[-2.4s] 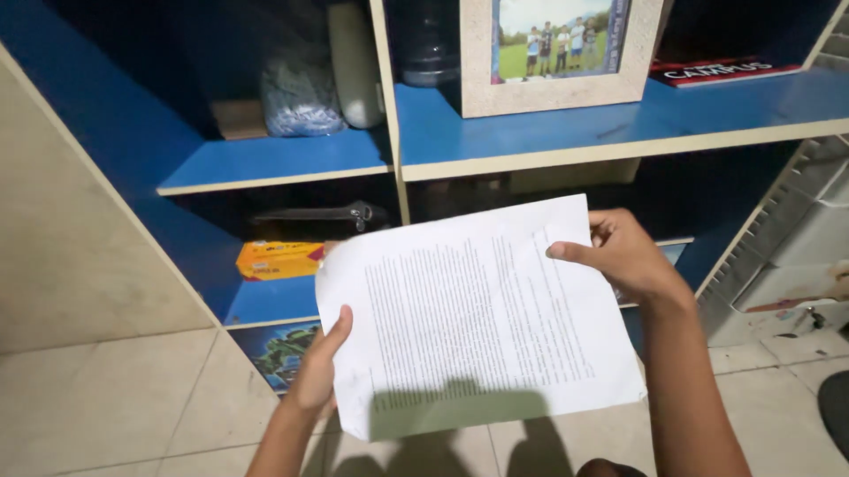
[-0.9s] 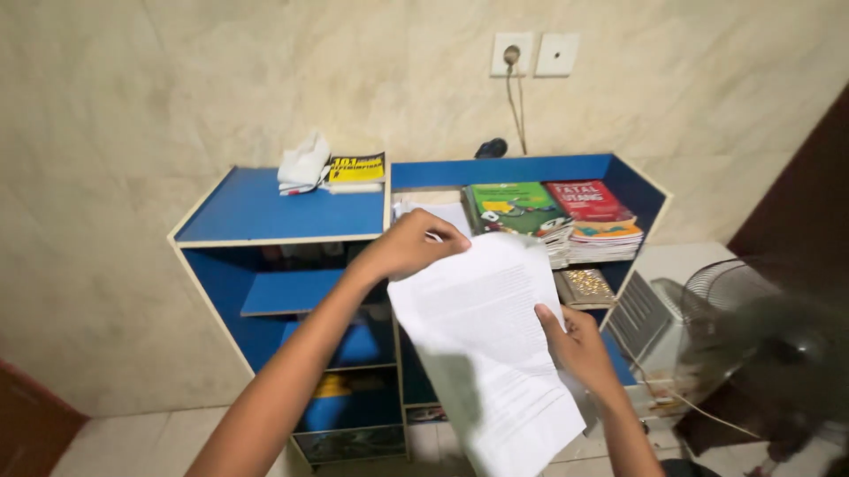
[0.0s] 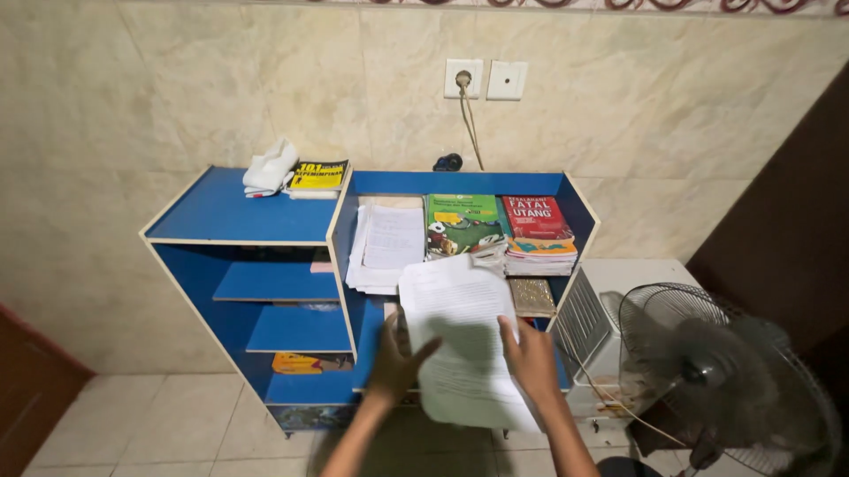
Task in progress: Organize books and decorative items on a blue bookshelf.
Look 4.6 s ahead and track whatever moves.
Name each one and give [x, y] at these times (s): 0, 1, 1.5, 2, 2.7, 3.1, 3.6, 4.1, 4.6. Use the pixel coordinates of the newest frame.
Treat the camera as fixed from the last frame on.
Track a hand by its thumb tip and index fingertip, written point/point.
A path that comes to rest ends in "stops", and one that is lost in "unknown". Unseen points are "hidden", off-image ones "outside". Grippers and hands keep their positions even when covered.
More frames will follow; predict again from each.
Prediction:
white printed paper sheets: [467, 342] [410, 232] [389, 211] [401, 224] [395, 229] stops
left hand: [430, 338]/[400, 317] [383, 267]/[368, 253] [379, 264]/[374, 238] [396, 259]/[377, 228] [417, 253]/[402, 231] [415, 255]/[385, 228] [413, 254]/[381, 224] [413, 258]/[383, 235] [414, 256]/[383, 233]
right hand: [501, 321]/[502, 323] [451, 207]/[452, 214] [429, 203]/[432, 198] [436, 222]/[426, 189] [401, 234]/[402, 209] [401, 226]/[420, 208] [382, 228]/[382, 210] [387, 221]/[387, 210] [420, 257]/[420, 256]

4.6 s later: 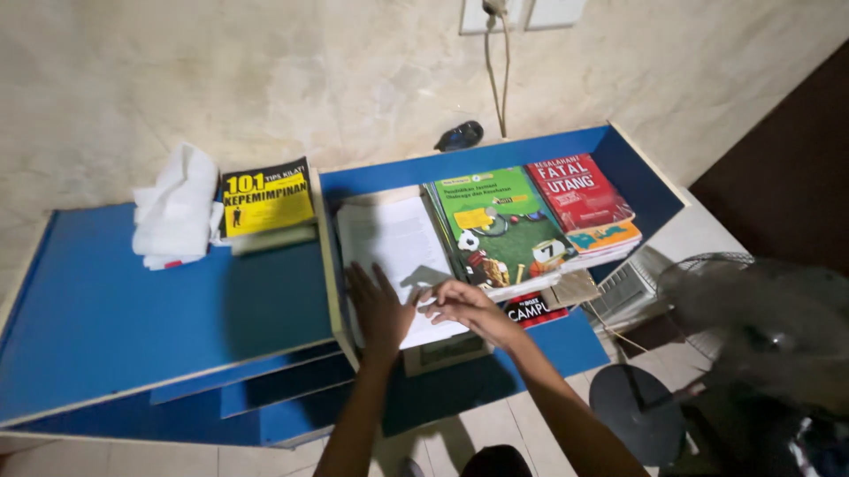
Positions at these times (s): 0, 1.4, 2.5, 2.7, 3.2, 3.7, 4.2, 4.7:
green sports textbook with number 7: [499, 228] [493, 222] [507, 237] [503, 235] [506, 239] [505, 234] [514, 241] [505, 237]
left hand: [421, 290]/[371, 265] [474, 249]/[455, 230] [482, 271]/[471, 254] [489, 271]/[468, 249] [492, 272]/[471, 256] [492, 273]/[465, 255] [484, 273]/[454, 252] [483, 263]/[471, 249]
right hand: [443, 309]/[443, 308] [533, 234]/[530, 211] [509, 221]/[510, 203] [493, 230]/[494, 218] [520, 228]/[517, 214] [586, 202]/[597, 196] [563, 221]/[566, 229] [542, 245]/[557, 244]

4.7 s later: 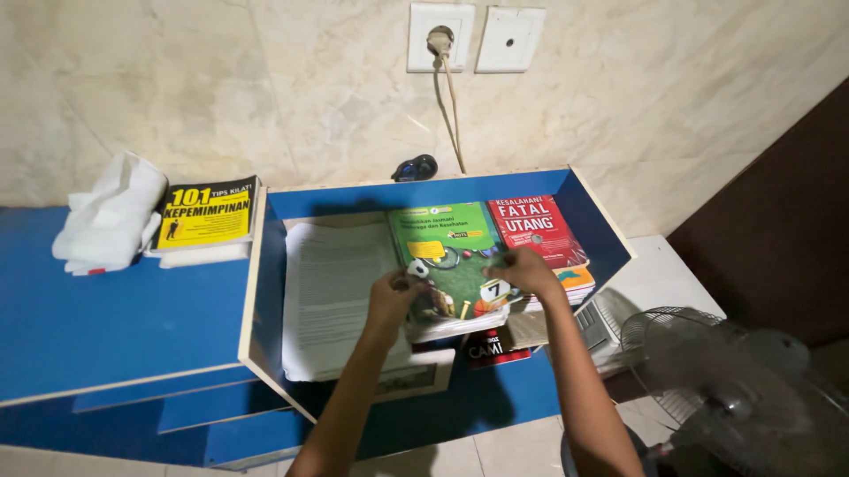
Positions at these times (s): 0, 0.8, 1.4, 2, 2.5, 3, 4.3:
green sports textbook with number 7: [451, 262] [461, 298] [448, 387] [391, 403] [414, 408] [410, 426] [448, 368]
bundle of textbooks with blue Bahasa Bali cover: hidden [434, 232] [435, 371] [379, 388] [405, 396] [402, 416] [441, 353]
left hand: [423, 286]/[415, 271] [425, 317]/[418, 312] [411, 413]/[399, 385] [386, 454]/[368, 414] [387, 467]/[373, 422] outside/[369, 444] [409, 390]/[392, 355]
right hand: [485, 275]/[503, 275] [499, 316]/[510, 301] [506, 399]/[490, 361] [394, 252]/[411, 215] [394, 258]/[413, 222] [395, 255]/[413, 222] [490, 359]/[488, 314]

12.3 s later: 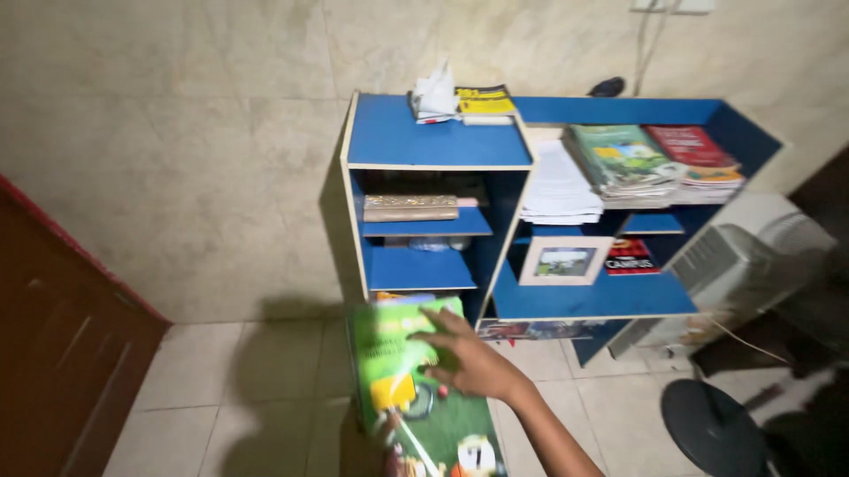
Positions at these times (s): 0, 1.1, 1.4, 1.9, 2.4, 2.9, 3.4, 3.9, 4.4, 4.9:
green sports textbook with number 7: [422, 391] [709, 357] [758, 348] [711, 314] [669, 221] [646, 233] [656, 236] [701, 224] [692, 195] [648, 170]
bundle of textbooks with blue Bahasa Bali cover: [414, 384] [672, 345] [722, 341] [689, 314] [640, 227] [591, 235] [598, 243] [648, 219] [637, 199] [608, 173]
right hand: [422, 383]/[408, 344] [765, 340]/[766, 304] [818, 328]/[819, 303] [773, 286]/[762, 278] [697, 204]/[699, 194] [680, 208]/[683, 195] [687, 216]/[683, 201] [728, 215]/[727, 195] [713, 194]/[714, 177] [669, 156]/[670, 147]

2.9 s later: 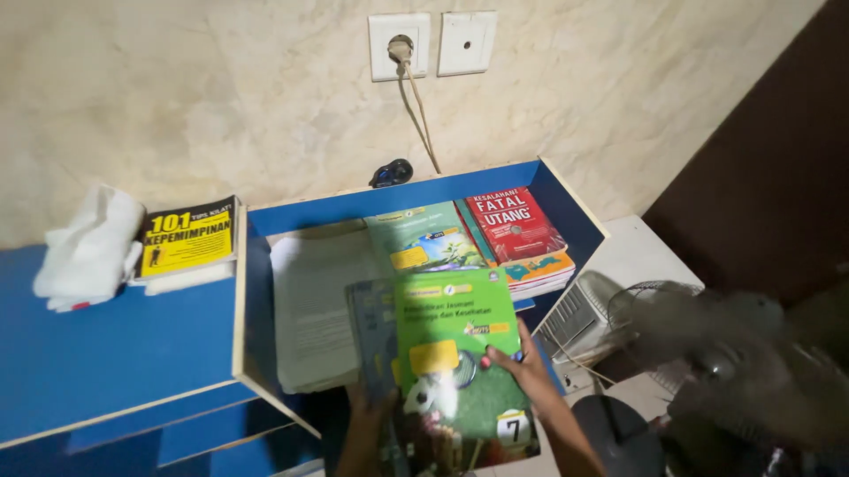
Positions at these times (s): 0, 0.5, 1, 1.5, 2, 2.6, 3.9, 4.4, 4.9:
green sports textbook with number 7: [462, 368] [475, 367] [526, 351] [509, 319] [461, 276] [518, 306] outside [530, 419] [516, 394]
bundle of textbooks with blue Bahasa Bali cover: [405, 364] [414, 373] [473, 333] [451, 316] [420, 274] [425, 266] stops
left hand: [393, 392]/[378, 368] [400, 395]/[398, 385] [456, 367]/[452, 358] [449, 330]/[424, 309] [400, 280]/[379, 262] [400, 349]/[389, 339] outside [503, 438]/[487, 410] [489, 413]/[470, 386]
right hand: [489, 348]/[499, 316] [505, 349]/[505, 317] [555, 336]/[557, 303] [537, 309]/[541, 280] [485, 254]/[489, 237] [556, 303]/[573, 283] outside [585, 440]/[574, 428] [571, 421]/[558, 397]

